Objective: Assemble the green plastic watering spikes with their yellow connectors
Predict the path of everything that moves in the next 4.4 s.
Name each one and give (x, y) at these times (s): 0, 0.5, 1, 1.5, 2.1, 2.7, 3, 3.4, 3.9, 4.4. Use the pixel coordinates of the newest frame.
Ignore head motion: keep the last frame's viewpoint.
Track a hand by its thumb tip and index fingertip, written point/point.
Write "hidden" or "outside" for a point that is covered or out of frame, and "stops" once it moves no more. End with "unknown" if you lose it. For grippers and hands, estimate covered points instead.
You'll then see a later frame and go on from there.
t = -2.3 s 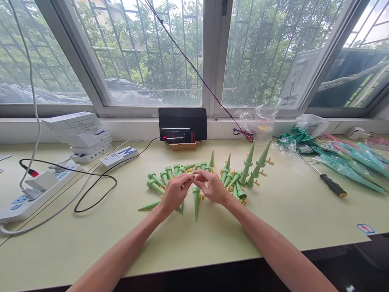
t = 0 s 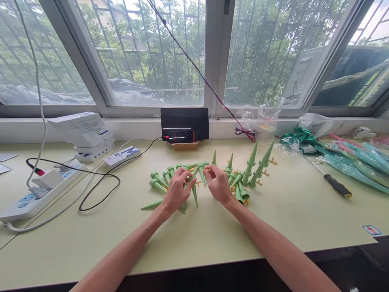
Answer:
small yellow connector piece: (206, 171) (203, 173) (200, 177) (198, 177) (197, 178) stops
right hand: (205, 171)/(203, 173) (204, 173)/(200, 172) (202, 175)/(199, 176) (201, 176)/(197, 179) (199, 178)/(196, 181) (199, 178)/(196, 182) (199, 178)/(197, 183) (199, 177)/(201, 185) (199, 176)/(202, 186) (198, 179)/(199, 185)

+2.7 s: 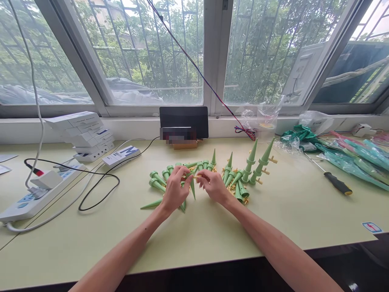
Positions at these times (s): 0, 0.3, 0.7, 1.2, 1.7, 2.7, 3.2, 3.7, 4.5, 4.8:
left hand: (191, 176)/(192, 175) (192, 176)/(192, 175) (193, 177)/(193, 176) (193, 176)/(193, 175) (192, 175)/(192, 175) (196, 179)/(196, 168) (198, 182)/(198, 169) (197, 180)/(196, 169) (198, 182)/(198, 170) (199, 182)/(199, 170)
right hand: (198, 177)/(196, 181) (199, 177)/(196, 182) (199, 176)/(201, 184) (198, 175)/(202, 185) (197, 178)/(198, 184) (198, 176)/(197, 180) (199, 174)/(203, 185) (198, 175)/(197, 175) stops

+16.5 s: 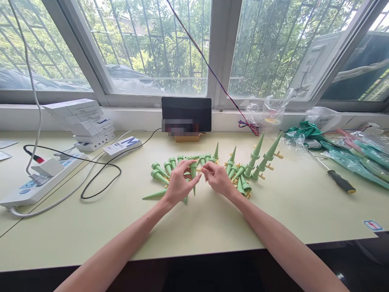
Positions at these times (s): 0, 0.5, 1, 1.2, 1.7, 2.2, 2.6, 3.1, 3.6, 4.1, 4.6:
left hand: (200, 175)/(199, 163) (201, 175)/(200, 163) (201, 175)/(200, 164) (201, 175)/(200, 164) (201, 175)/(200, 164) (201, 175)/(201, 164) (201, 175)/(201, 165) (201, 175)/(200, 161) (202, 177)/(201, 163) (205, 179)/(207, 168) (203, 177)/(201, 164)
right hand: (202, 169)/(203, 174) (202, 167)/(205, 177) (202, 167)/(207, 177) (202, 167)/(207, 177) (202, 167)/(207, 177) (203, 167)/(207, 177) (202, 167)/(207, 177) (202, 166)/(207, 178) (200, 167)/(209, 179) (198, 168)/(209, 179) (196, 172)/(204, 180)

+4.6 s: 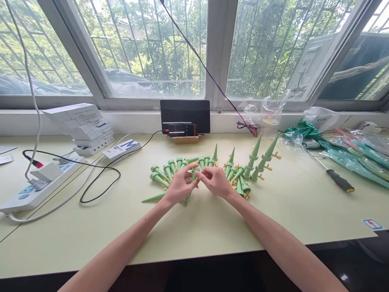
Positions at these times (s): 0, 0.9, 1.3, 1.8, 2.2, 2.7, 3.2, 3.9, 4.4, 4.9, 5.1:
green plastic watering spike: (195, 177) (198, 176) (199, 177) (199, 175) (197, 167) (205, 170) (227, 141) (236, 142) (235, 149) stops
left hand: (202, 179)/(200, 166) (197, 171)/(197, 165) (197, 170)/(196, 166) (195, 168)/(192, 170) (192, 165)/(190, 170) (205, 180)/(197, 187) (206, 185)/(196, 193) (208, 188)/(199, 197) stops
right hand: (196, 174)/(203, 182) (202, 168)/(202, 174) (200, 169)/(201, 173) (201, 168)/(198, 166) (198, 173)/(198, 166) (209, 161)/(210, 169) (229, 132)/(230, 137) (236, 133)/(236, 134) (234, 141)/(234, 144) (237, 143)/(236, 143) (238, 144)/(236, 143)

